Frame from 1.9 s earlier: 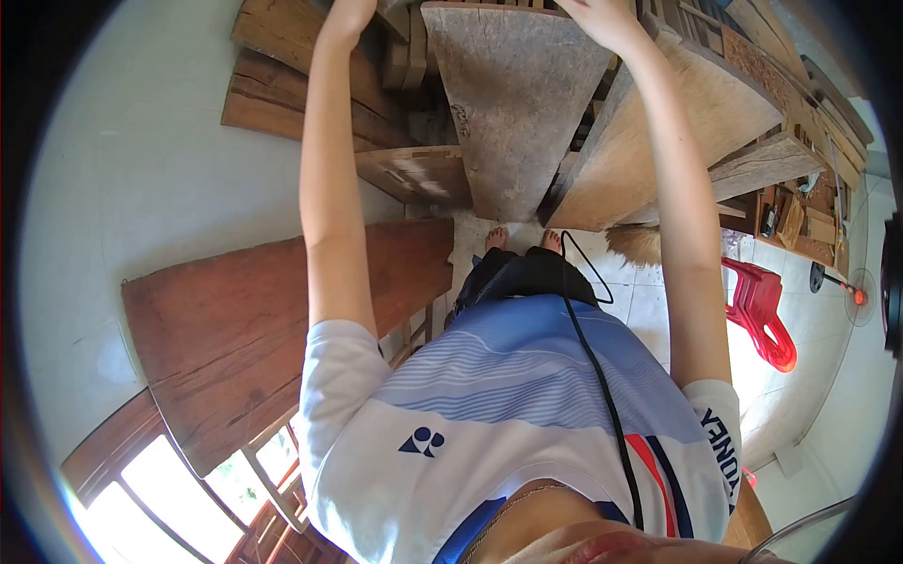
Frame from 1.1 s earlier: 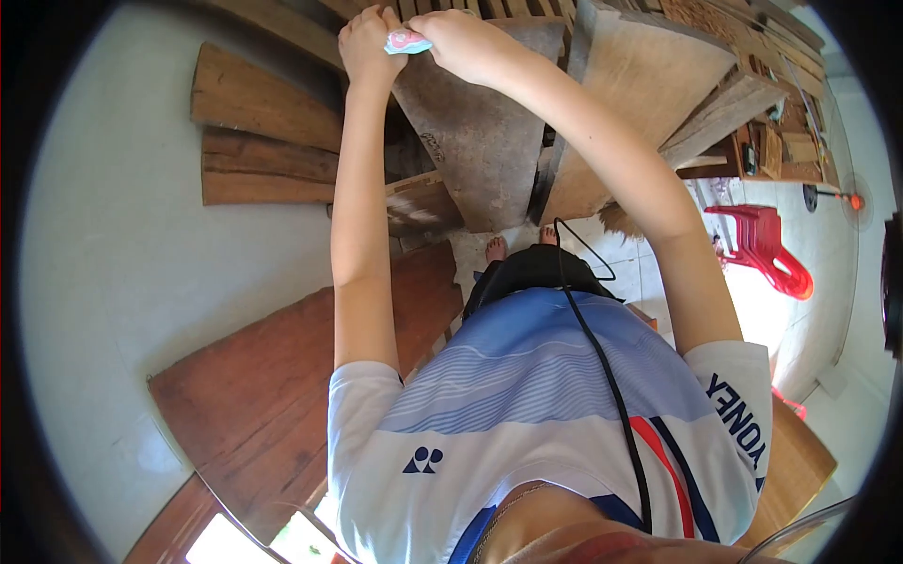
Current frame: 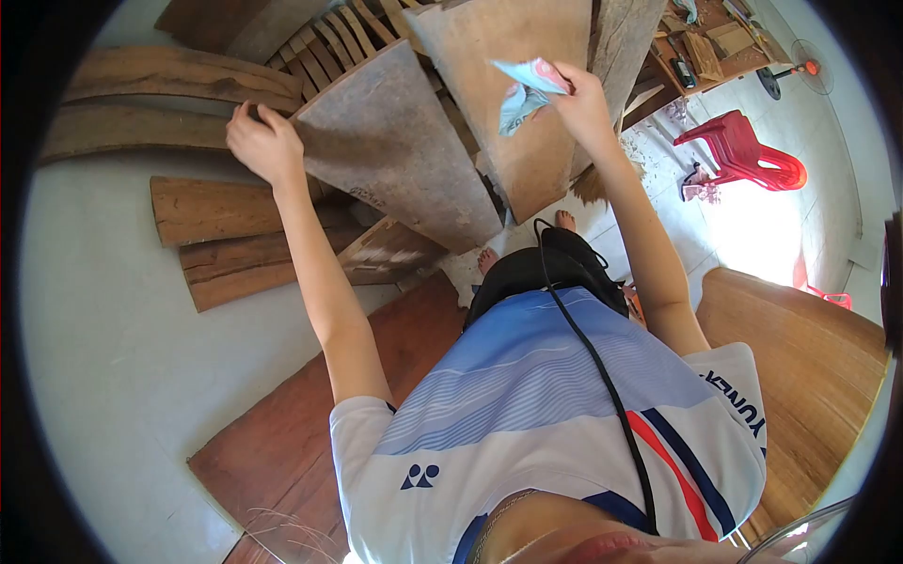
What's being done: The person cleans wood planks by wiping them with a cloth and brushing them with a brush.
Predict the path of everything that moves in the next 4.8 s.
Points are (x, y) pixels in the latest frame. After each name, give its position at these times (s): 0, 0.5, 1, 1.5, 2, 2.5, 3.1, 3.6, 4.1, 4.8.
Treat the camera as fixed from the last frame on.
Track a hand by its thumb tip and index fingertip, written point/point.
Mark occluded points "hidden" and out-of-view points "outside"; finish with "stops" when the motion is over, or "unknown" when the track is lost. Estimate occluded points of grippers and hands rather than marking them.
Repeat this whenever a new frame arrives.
light blue and pink cloth: (528, 90) (658, 70) (677, 45) stops
teal and white toothbrush: hidden hidden hidden hidden (707, 38) (494, 14) (479, 18) (504, 34) (518, 42) (539, 36)
left hand: (262, 106)/(249, 101) (478, 63)/(423, 59) (506, 43)/(418, 49) (514, 41)/(426, 45) (518, 44)/(432, 38) (415, 0)/outside (397, 7)/(397, 0) (392, 8)/(397, 2) stops
right hand: (533, 91)/(526, 66) (675, 66)/(673, 50) (686, 51)/(684, 55) (684, 70)/(689, 68) (700, 47)/(694, 48) (530, 12)/(529, 14) (518, 18)/(514, 19) (534, 27)/(535, 32) (549, 28)/(540, 29) (568, 30)/(565, 30)

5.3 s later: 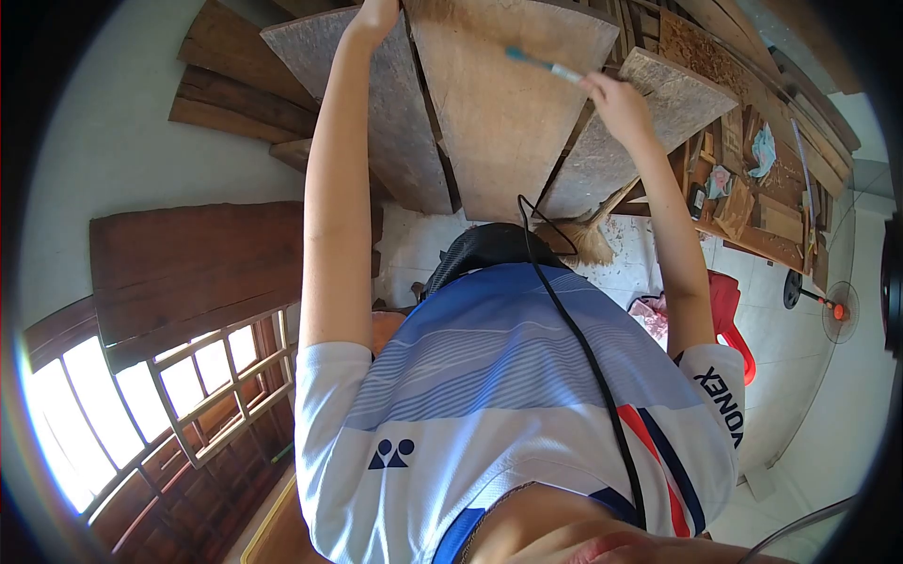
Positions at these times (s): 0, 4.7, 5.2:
teal and white toothbrush: (553, 68) (546, 83) (561, 88)
right hand: (582, 82)/(588, 91) (567, 99)/(572, 100) (584, 107)/(588, 108)

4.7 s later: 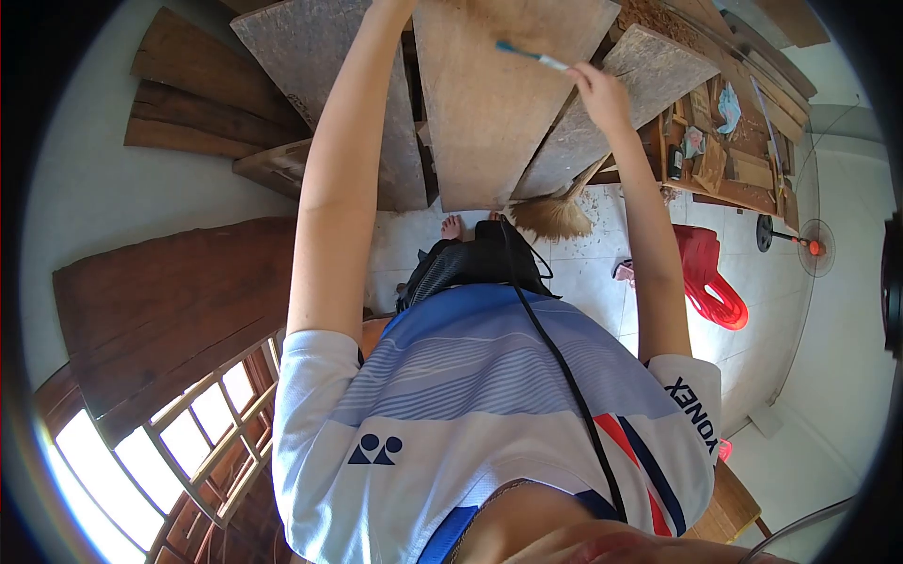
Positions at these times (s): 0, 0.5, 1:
teal and white toothbrush: (542, 59) (556, 64) (569, 91)
right hand: (565, 74)/(567, 75) (581, 81)/(583, 81) (600, 94)/(602, 93)

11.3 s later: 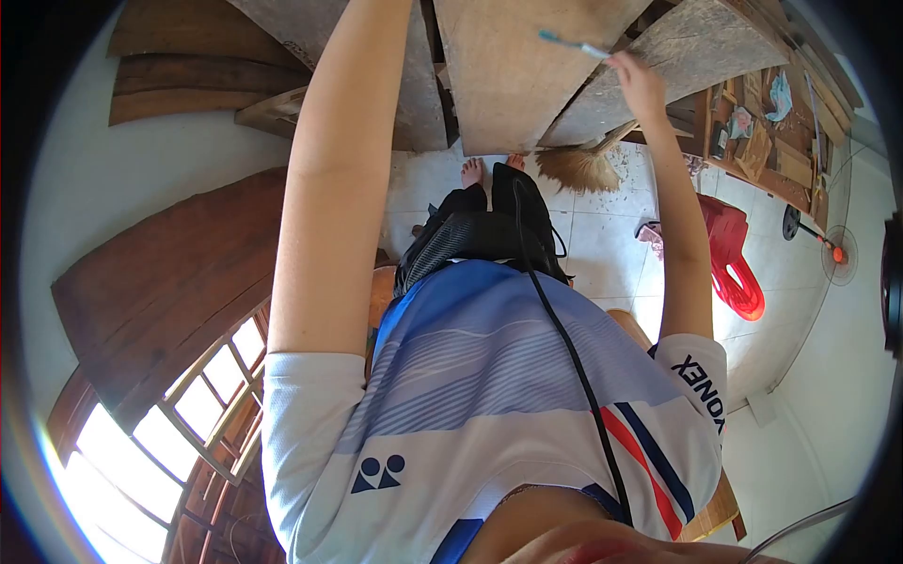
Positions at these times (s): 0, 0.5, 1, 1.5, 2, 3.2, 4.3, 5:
light blue and pink cloth: (741, 123) (741, 123) (741, 123) (741, 123) (741, 123) (741, 123) (741, 119) (658, 106)
teal and white toothbrush: hidden hidden (616, 72) outside outside (803, 155) hidden hidden

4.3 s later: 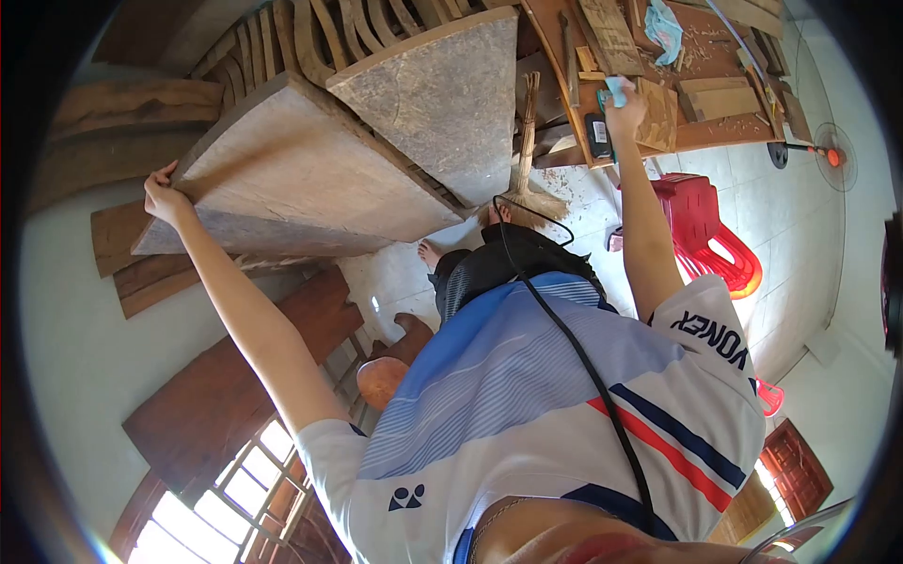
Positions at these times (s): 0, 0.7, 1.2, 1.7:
light blue and pink cloth: (617, 92) (352, 247) (305, 285) (250, 221)
left hand: (152, 176)/(166, 181) (235, 248)/(221, 222) (308, 284)/(314, 276) (206, 250)/(189, 239)
right hand: (605, 96)/(620, 84) (375, 240)/(356, 225) (313, 261)/(321, 222) (264, 217)/(234, 194)

